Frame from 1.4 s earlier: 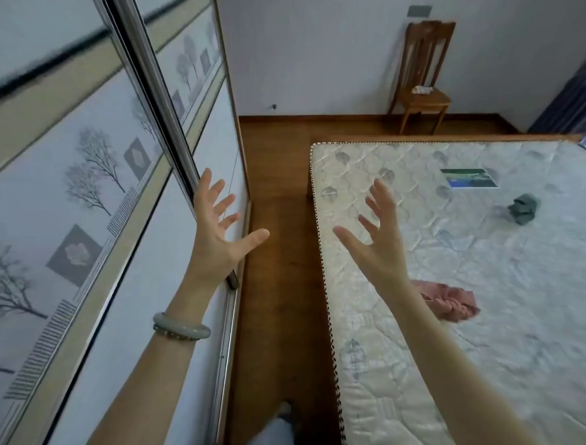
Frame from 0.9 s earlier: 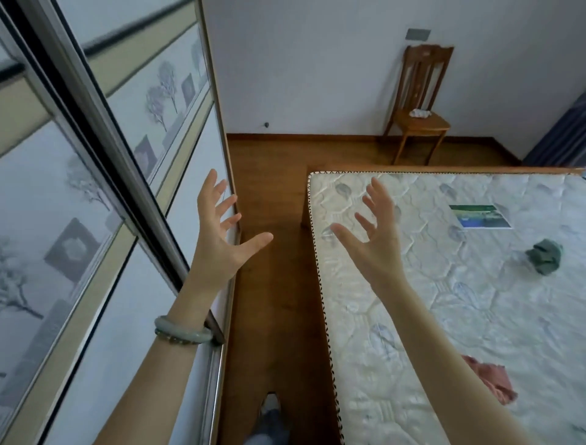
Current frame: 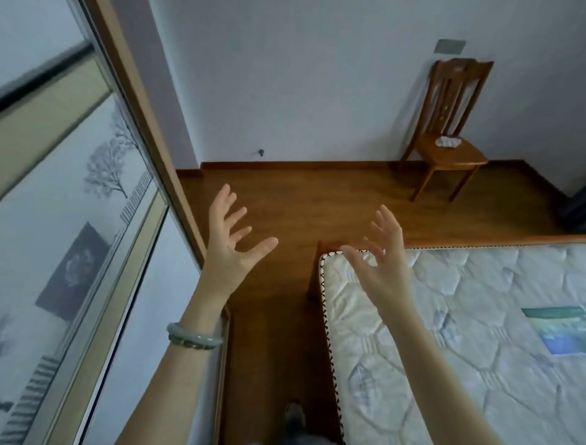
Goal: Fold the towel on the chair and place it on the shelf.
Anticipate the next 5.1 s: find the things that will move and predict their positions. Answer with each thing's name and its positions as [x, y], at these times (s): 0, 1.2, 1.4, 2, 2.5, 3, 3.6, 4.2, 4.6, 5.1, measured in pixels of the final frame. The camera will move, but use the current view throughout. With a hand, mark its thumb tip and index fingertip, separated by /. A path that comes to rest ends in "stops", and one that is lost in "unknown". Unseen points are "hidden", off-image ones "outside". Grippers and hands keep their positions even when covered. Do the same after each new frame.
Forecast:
left hand: [277, 237]/[233, 182] [351, 68]/[350, 48] [374, 51]/[374, 35] [420, 44]/[423, 32] [447, 42]/[452, 32] [469, 53]/[472, 47] [466, 79]/[468, 77] [444, 130]/[442, 133] [440, 139]/[441, 140] [442, 140]/[442, 141]
right hand: [342, 245]/[378, 204] [377, 80]/[400, 69] [397, 62]/[419, 53] [433, 54]/[453, 47] [457, 50]/[475, 46] [477, 63]/[493, 59] [478, 83]/[489, 83] [462, 130]/[462, 131] [455, 139]/[459, 140] [456, 138]/[455, 139]

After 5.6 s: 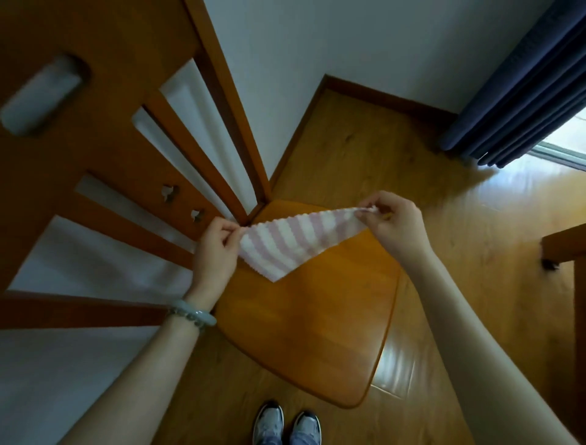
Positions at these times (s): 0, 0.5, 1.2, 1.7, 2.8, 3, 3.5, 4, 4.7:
pink and white striped towel: [293, 240] [315, 262] [304, 327] [301, 322] [303, 321] [304, 322] [314, 320] [326, 323] [321, 320]
left hand: [240, 228]/[241, 228] [254, 288]/[259, 277] [258, 334]/[259, 328] [260, 300]/[241, 284] [259, 312]/[235, 299] [261, 317]/[245, 311] [274, 300]/[287, 307] [316, 345]/[307, 302] [319, 346]/[306, 302]
right hand: [361, 209]/[359, 210] [385, 271]/[379, 268] [358, 337]/[359, 329] [346, 293]/[351, 286] [302, 340]/[298, 310] [282, 351]/[279, 321] [278, 332]/[282, 314] [340, 332]/[345, 315] [346, 325]/[358, 304]

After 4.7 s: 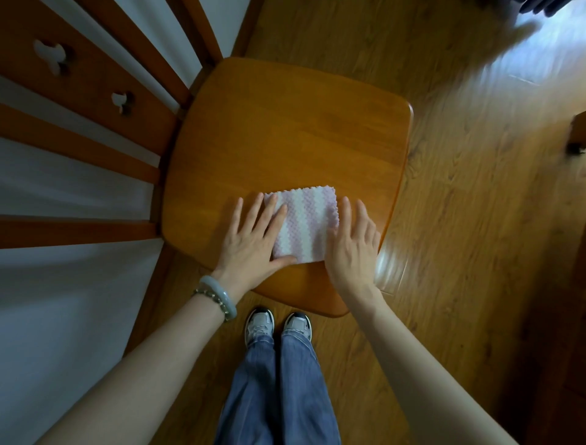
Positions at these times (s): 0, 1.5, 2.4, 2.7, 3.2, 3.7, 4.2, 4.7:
pink and white striped towel: [302, 225] [310, 239] hidden hidden hidden hidden hidden hidden
left hand: [299, 255]/[281, 203] [306, 247]/[302, 224] unknown
right hand: [333, 229]/[349, 201] [339, 240]/[346, 233] unknown

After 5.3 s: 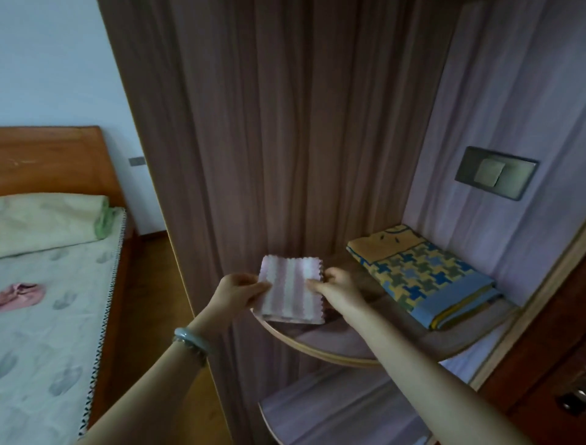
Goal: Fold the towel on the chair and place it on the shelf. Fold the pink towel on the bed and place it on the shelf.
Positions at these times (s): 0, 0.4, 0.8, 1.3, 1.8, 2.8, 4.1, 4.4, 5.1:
left hand: [268, 286]/[265, 290] [276, 283]/[274, 263] [284, 300]/[283, 278] [216, 334]/[214, 299] outside outside outside [10, 185]/outside [15, 193]/outside
right hand: [306, 285]/[317, 286] [298, 280]/[302, 255] [292, 301]/[295, 271] [222, 324]/[214, 290] outside outside [28, 178]/[35, 160] [33, 180]/[34, 164] [26, 185]/[16, 179]

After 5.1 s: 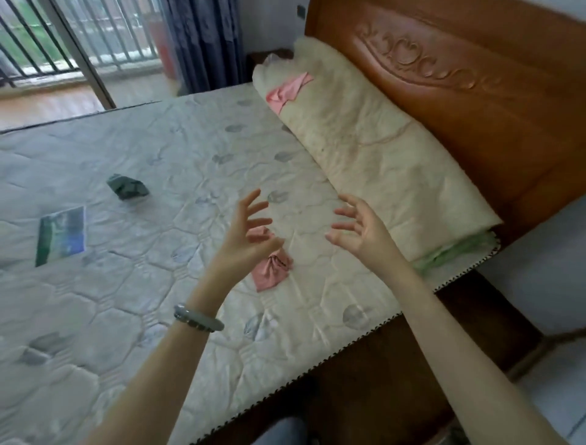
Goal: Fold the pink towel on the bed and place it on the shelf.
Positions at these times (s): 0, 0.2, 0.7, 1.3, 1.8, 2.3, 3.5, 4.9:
salmon pink towel: [269, 261] [269, 261] [269, 261] [269, 261] [270, 256] [277, 252] [274, 248] [294, 266]
left hand: [284, 239]/[260, 190] [281, 230]/[260, 193] [270, 230]/[249, 211] [260, 267]/[246, 263] [272, 261]/[251, 263] [255, 275]/[250, 274] [261, 281]/[254, 275] [282, 283]/[268, 273]
right hand: [325, 232]/[339, 195] [305, 221]/[312, 190] [277, 219]/[275, 203] [271, 238]/[264, 233] [263, 250]/[258, 249] [292, 233]/[291, 225] [279, 271]/[279, 263] [312, 268]/[305, 257]

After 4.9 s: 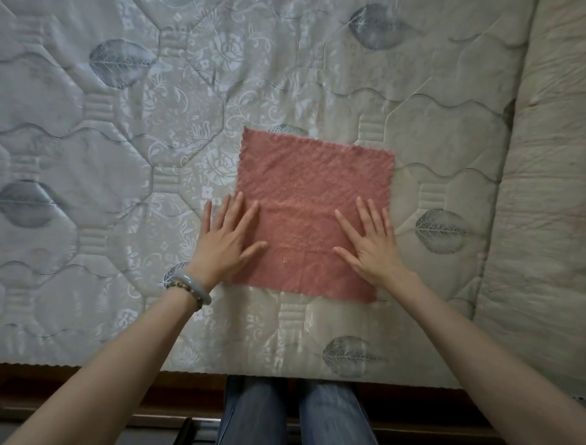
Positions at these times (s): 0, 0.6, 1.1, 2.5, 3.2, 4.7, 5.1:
salmon pink towel: [309, 216] [310, 216] [309, 186] [305, 224] [311, 224] [346, 226] [343, 226]
left hand: [265, 241]/[255, 201] [251, 129]/[250, 129] [227, 104]/[225, 105] [259, 255]/[256, 224] [271, 212]/[250, 180] [336, 240]/[325, 200] [338, 244]/[334, 203]
right hand: [335, 243]/[340, 210] [388, 150]/[389, 145] [403, 116]/[401, 118] [360, 259]/[352, 244] [352, 221]/[358, 182] [375, 214]/[387, 201] [340, 232]/[346, 198]

